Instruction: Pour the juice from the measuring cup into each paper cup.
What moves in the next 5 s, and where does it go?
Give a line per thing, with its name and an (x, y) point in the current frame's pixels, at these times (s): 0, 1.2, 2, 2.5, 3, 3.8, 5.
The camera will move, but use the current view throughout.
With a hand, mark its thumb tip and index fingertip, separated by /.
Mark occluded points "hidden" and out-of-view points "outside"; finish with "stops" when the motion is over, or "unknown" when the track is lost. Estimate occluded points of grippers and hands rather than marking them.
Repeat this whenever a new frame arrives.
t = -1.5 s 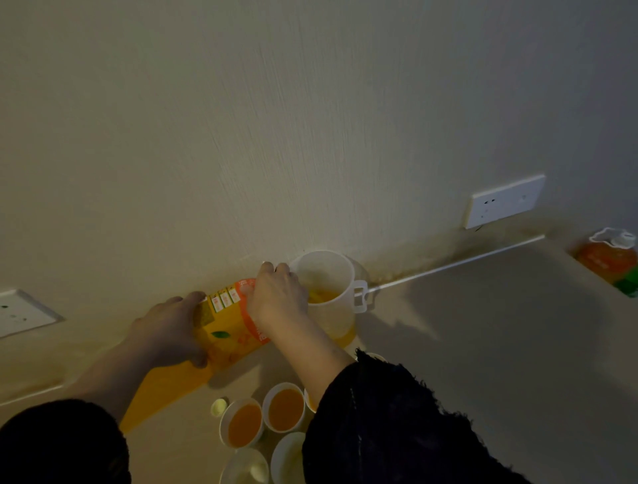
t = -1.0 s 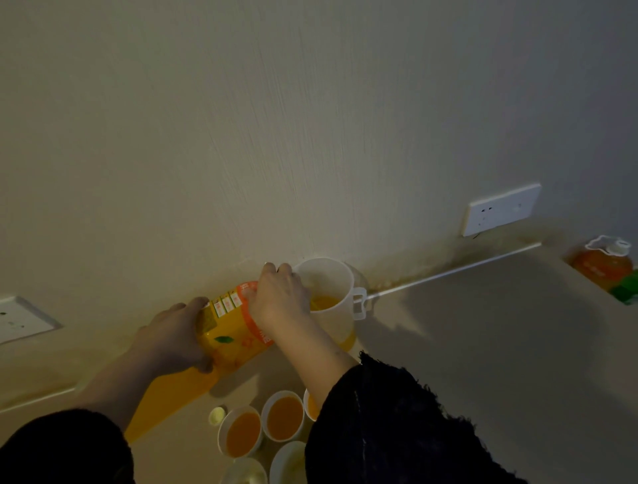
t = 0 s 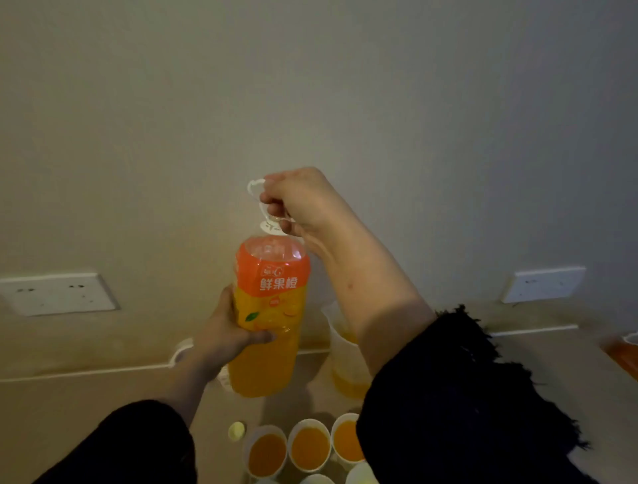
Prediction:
large orange juice bottle: (269, 311) (287, 343) (284, 343) (284, 336) stops
clear plastic measuring cup: (347, 351) (347, 351) (347, 351) (347, 351) (347, 351) (365, 341) (408, 317)
left hand: (285, 337)/(253, 287) (289, 330)/(279, 286) (281, 324)/(280, 303) (242, 308)/(232, 289) (320, 396)/(325, 383) (319, 400)/(317, 390) (308, 407)/(312, 392)
right hand: (270, 199)/(259, 199) (273, 260)/(266, 269) (262, 297)/(260, 299) (333, 282)/(325, 276) (415, 334)/(405, 320) (394, 339)/(401, 344) (444, 289)/(467, 299)

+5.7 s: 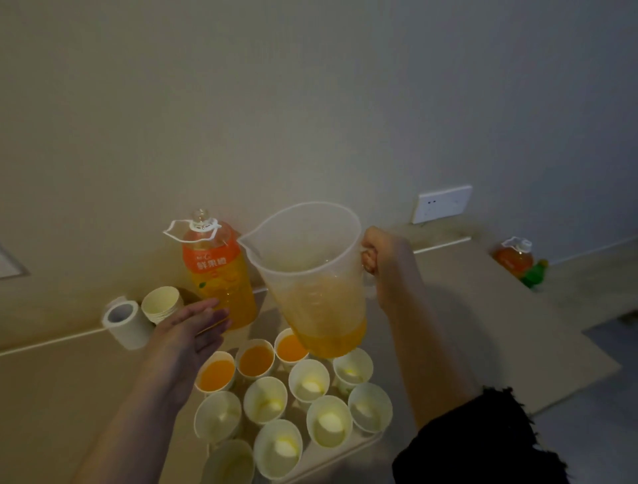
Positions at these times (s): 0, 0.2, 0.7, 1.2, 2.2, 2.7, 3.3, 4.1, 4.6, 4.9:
clear plastic measuring cup: (314, 279) (323, 289) (380, 315) (424, 342) (431, 358) (424, 358) stops
left hand: (214, 311)/(223, 299) (213, 320)/(222, 308) (227, 343)/(236, 331) (264, 353)/(274, 345) (277, 359)/(286, 351) (269, 363)/(279, 354) (261, 368)/(270, 359) stops
right hand: (359, 242)/(382, 252) (374, 255)/(394, 271) (421, 289)/(442, 302) (467, 327)/(492, 339) (452, 334)/(476, 346) (438, 330)/(461, 345) (428, 326)/(449, 340) (422, 323)/(442, 339) stops

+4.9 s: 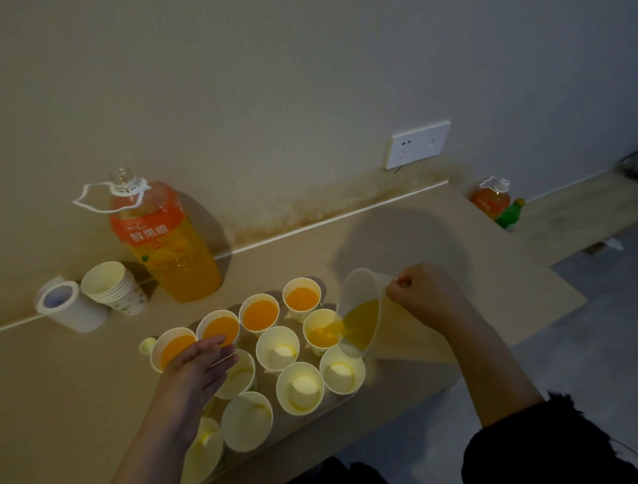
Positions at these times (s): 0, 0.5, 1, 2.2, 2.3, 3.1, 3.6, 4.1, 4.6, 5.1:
clear plastic measuring cup: (391, 320) (390, 319) (389, 316) (379, 313) (379, 315) (395, 296) (410, 242) (413, 229) (411, 230) (406, 231)
left hand: (220, 349)/(228, 338) (221, 347)/(230, 337) (221, 351)/(230, 340) (217, 340)/(225, 331) (218, 340)/(226, 329) (274, 323)/(258, 298) (312, 352)/(312, 288) (318, 343)/(355, 298) (321, 328)/(358, 299) (314, 350)/(343, 306)
right hand: (392, 283)/(413, 299) (390, 282)/(412, 297) (388, 280)/(411, 296) (378, 277)/(400, 293) (379, 278)/(401, 293) (423, 266)/(443, 278) (464, 232)/(481, 250) (465, 229)/(481, 245) (462, 230)/(479, 244) (458, 230)/(476, 246)

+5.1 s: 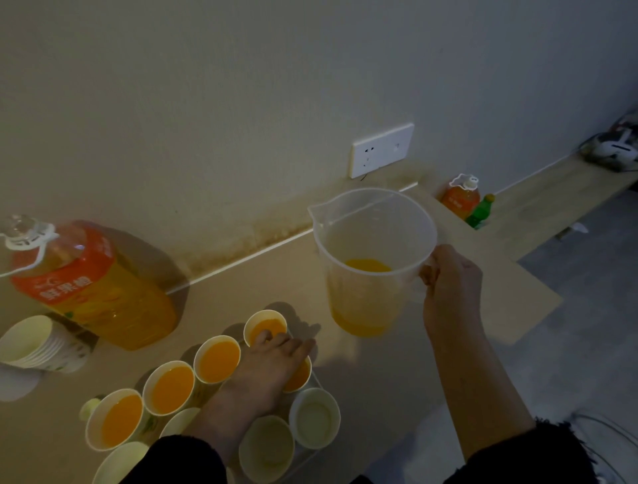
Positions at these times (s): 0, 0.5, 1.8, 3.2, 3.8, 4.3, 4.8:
clear plastic measuring cup: (371, 260) (362, 267) (302, 344) (278, 355) (280, 354) (287, 355) (289, 359)
left hand: (283, 396)/(312, 340) (299, 379)/(313, 315) outside/(194, 434) (202, 470)/(143, 422) (202, 463)/(144, 417) (203, 470)/(151, 417) outside/(148, 433)
right hand: (427, 255)/(447, 277) (417, 256)/(442, 274) (304, 295)/(328, 310) (274, 313)/(294, 324) (275, 310)/(296, 325) (280, 311)/(300, 325) (283, 314)/(303, 328)

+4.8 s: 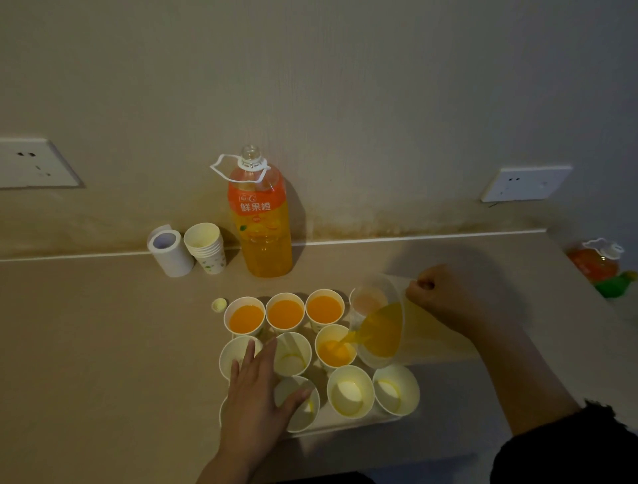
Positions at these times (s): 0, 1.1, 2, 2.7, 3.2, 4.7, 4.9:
clear plastic measuring cup: (407, 322) (407, 321) (406, 322) (412, 315) (383, 297) (340, 303) (340, 303)
left hand: (306, 388)/(276, 331) (305, 390)/(274, 332) (304, 392)/(273, 330) (311, 372)/(276, 317) (307, 385)/(264, 322) (295, 389)/(235, 341) (293, 388)/(234, 341)
right hand: (410, 286)/(433, 300) (411, 284)/(431, 301) (408, 285)/(430, 301) (428, 279)/(450, 298) (400, 256)/(426, 269) (330, 267)/(354, 270) (331, 267)/(355, 269)

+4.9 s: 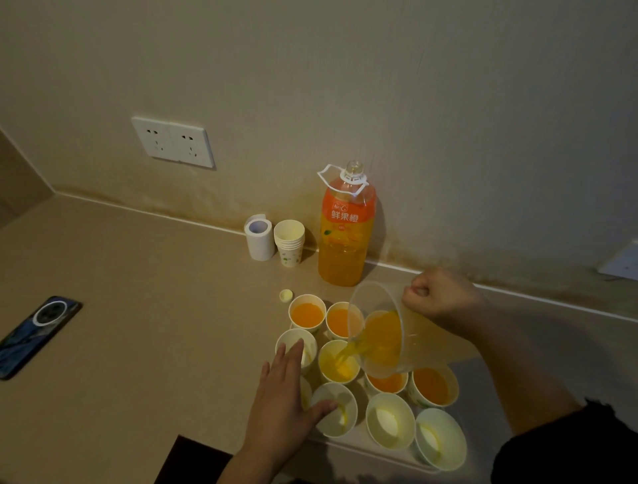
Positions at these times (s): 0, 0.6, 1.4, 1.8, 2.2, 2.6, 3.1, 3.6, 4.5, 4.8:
right hand: (404, 290)/(430, 298) (403, 288)/(428, 297) (407, 289)/(430, 297) (409, 289)/(431, 298) (406, 287)/(431, 298) (408, 287)/(431, 296) (404, 288)/(427, 298) (403, 288)/(426, 297) (416, 287)/(438, 297) (424, 282)/(449, 294)

